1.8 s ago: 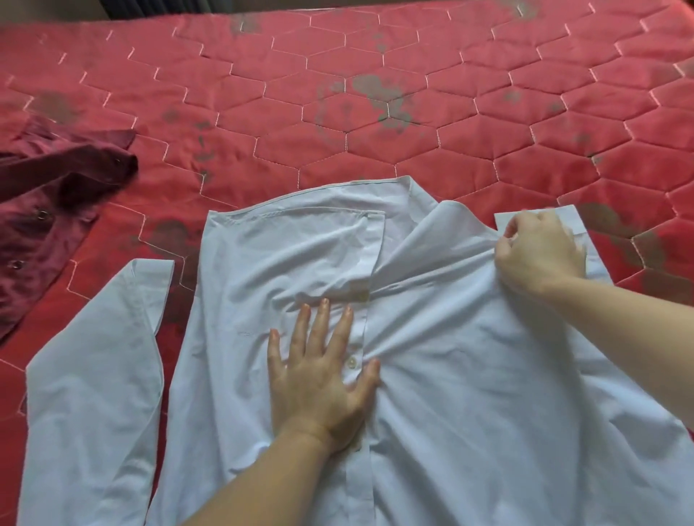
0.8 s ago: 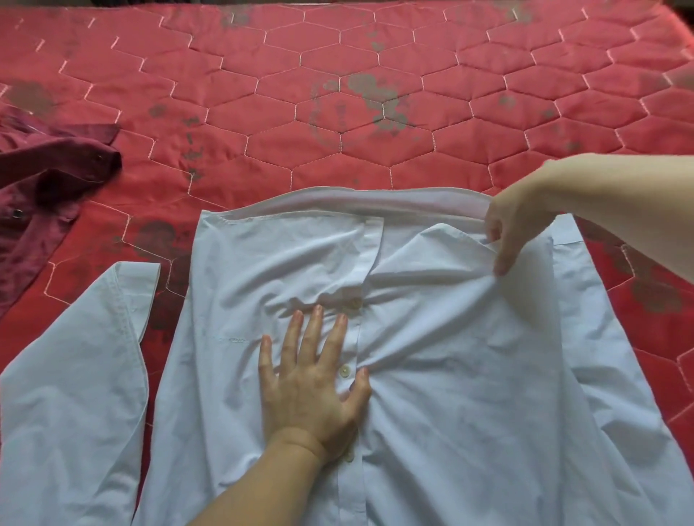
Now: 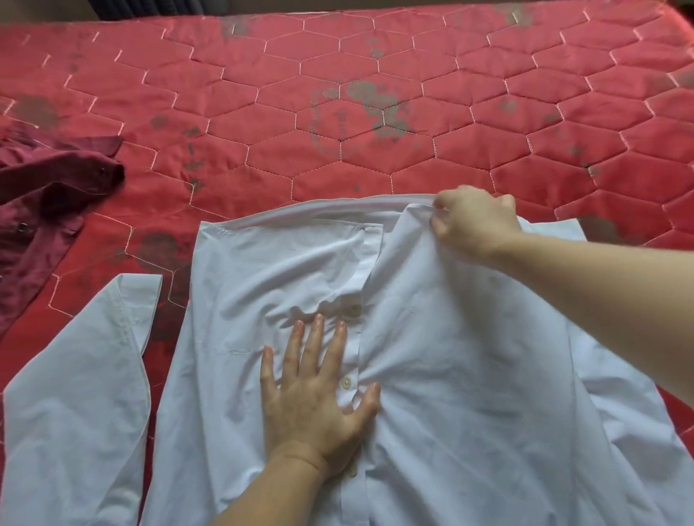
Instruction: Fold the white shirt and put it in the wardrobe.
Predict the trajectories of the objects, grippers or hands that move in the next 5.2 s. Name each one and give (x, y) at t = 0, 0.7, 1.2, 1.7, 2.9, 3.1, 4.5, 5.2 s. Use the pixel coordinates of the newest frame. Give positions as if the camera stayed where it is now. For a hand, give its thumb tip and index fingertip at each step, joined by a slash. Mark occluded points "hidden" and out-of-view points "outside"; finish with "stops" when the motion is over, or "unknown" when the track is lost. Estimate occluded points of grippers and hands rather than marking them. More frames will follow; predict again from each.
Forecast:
white button-up shirt: (367, 450) (375, 453) (372, 476) (376, 453) outside outside outside outside
left hand: (368, 387)/(340, 334) (367, 389)/(340, 332) (369, 383)/(342, 317) (373, 386)/(342, 327) outside outside outside/(609, 522) (395, 456)/(378, 384)
right hand: (434, 211)/(434, 213) (293, 246)/(282, 221) (364, 299)/(377, 291) (362, 229)/(365, 243) outside outside outside (471, 360)/(500, 354)

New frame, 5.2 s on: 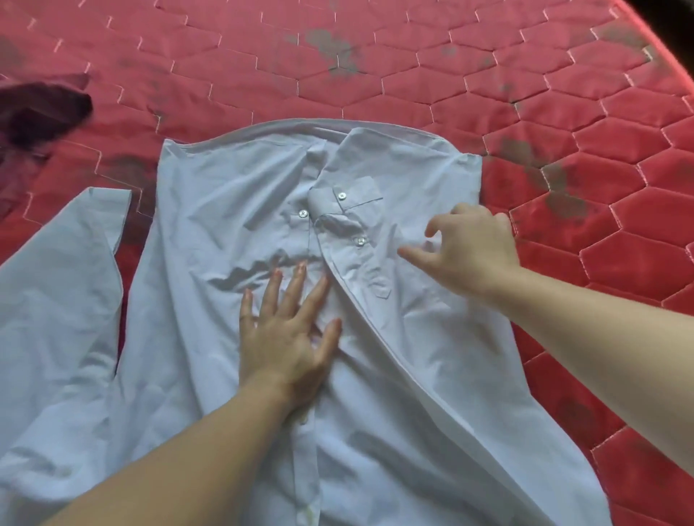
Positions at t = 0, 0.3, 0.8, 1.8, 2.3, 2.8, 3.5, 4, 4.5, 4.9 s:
white button-up shirt: (325, 401) (332, 387) (327, 413) (329, 497) (344, 483) (317, 484) outside (190, 460) (77, 442) (226, 441)
left hand: (336, 320)/(325, 273) (335, 327)/(326, 288) (338, 327)/(328, 281) outside outside outside outside (28, 378)/(42, 358) outside (102, 351)/(119, 336)
right hand: (400, 245)/(427, 245) (376, 195)/(399, 207) (413, 334)/(419, 288) (597, 498)/(600, 510) outside/(501, 492) outside outside outside/(27, 458) (24, 276)/(22, 286) (233, 199)/(193, 259)

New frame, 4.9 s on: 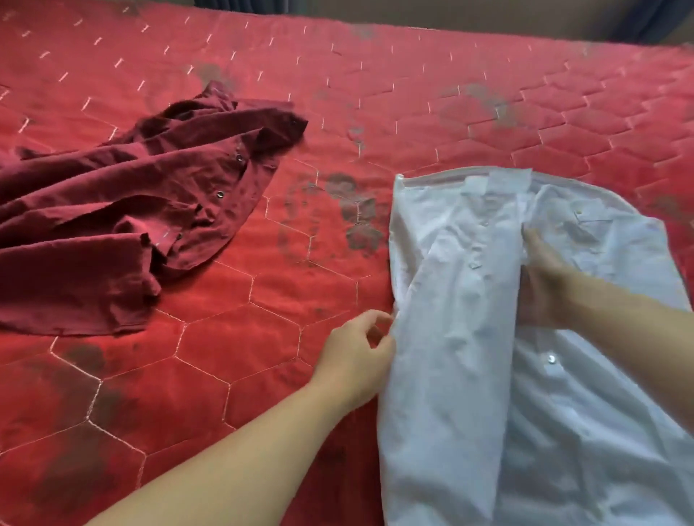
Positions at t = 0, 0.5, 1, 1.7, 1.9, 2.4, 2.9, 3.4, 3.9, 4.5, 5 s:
white button-up shirt: (548, 412) (562, 453) (591, 489) (607, 525) outside outside outside outside outside outside outside
left hand: (395, 332)/(403, 322) (393, 417)/(383, 418) (339, 429)/(329, 435) outside outside outside outside/(469, 521) outside outside outside outside
right hand: (510, 220)/(460, 265) (452, 394)/(430, 403) outside outside outside outside outside outside outside outside outside

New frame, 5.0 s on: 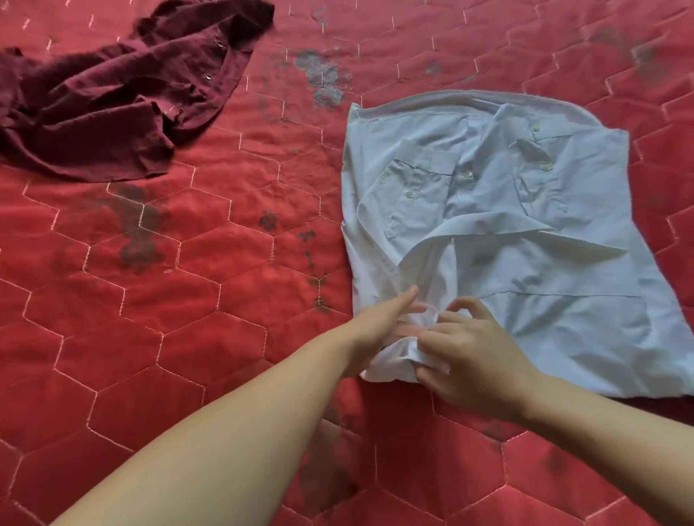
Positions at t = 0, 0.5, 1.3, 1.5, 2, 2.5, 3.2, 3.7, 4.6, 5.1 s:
white button-up shirt: (499, 255) (490, 249) (490, 255) (487, 259) (494, 255) (499, 250) (486, 262) (480, 249) (485, 244) (514, 289)
left hand: (419, 291)/(434, 313) (355, 292)/(363, 303) (405, 388)/(412, 324) (392, 364)/(409, 306) (465, 406)/(470, 354) (645, 360)/(656, 354) (608, 368)/(628, 356) (549, 283)/(571, 265) (487, 135)/(487, 121) (461, 207)/(471, 194)
right hand: (424, 354)/(438, 359) (334, 247)/(349, 243) (548, 414)/(538, 358) (623, 412)/(629, 371) (671, 395)/outside outside (650, 383)/(679, 407) (626, 192)/(615, 183) (572, 141)/(589, 134) (637, 238)/(652, 230)

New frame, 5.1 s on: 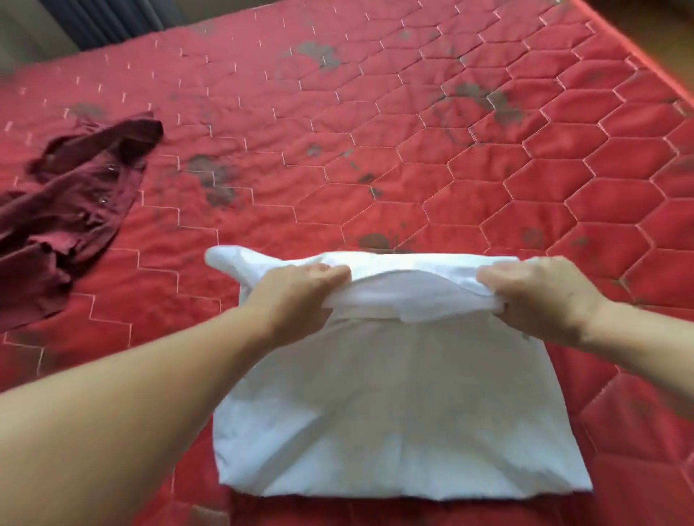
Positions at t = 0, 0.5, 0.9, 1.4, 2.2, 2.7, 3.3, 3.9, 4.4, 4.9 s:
white button-up shirt: (396, 374) (388, 405) (387, 400) (388, 380) (401, 379) (381, 395) (392, 387) (456, 392) (506, 374) (486, 381)
left hand: (330, 302)/(340, 284) (327, 442)/(337, 427) (254, 388)/(277, 372) (260, 388)/(276, 346) (238, 373)/(247, 340) (242, 441)/(243, 432) (261, 396)/(245, 389) (381, 366)/(381, 316) (493, 397)/(493, 356) (445, 373)/(430, 381)
right hand: (500, 296)/(506, 289) (518, 426)/(531, 433) (539, 412)/(538, 409) (463, 416)/(422, 380) (347, 409)/(322, 372) (322, 459)/(339, 427) (284, 370)/(288, 323) (434, 340)/(412, 321) (541, 365)/(536, 351) (501, 364)/(501, 315)

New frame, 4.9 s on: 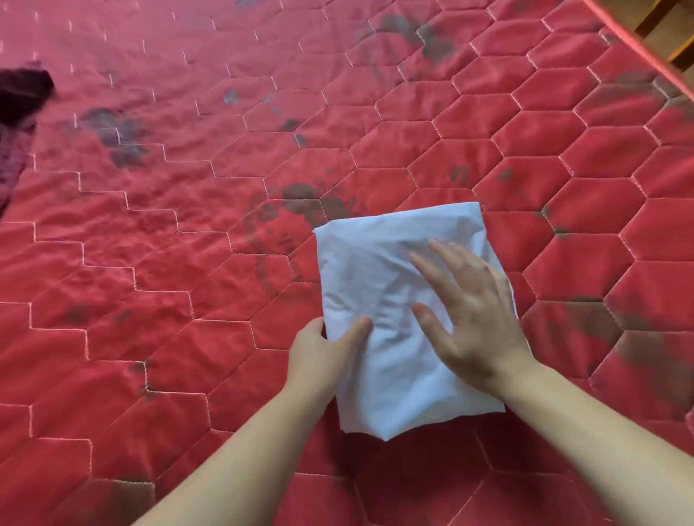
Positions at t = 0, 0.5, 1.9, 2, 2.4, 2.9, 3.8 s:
white button-up shirt: (407, 320) (424, 324) (424, 325) (422, 322) (406, 305) (421, 297) (347, 339)
left hand: (367, 316)/(356, 328) (389, 341)/(387, 329) (359, 309)/(345, 345) (352, 293)/(340, 339) (330, 263)/(332, 308) (375, 265)/(345, 294) (255, 292)/(271, 328)
right hand: (418, 300)/(419, 251) (409, 286)/(420, 247) (477, 319)/(442, 306) (486, 353)/(450, 295) (455, 279)/(484, 301) (471, 260)/(498, 273) (410, 267)/(415, 306)

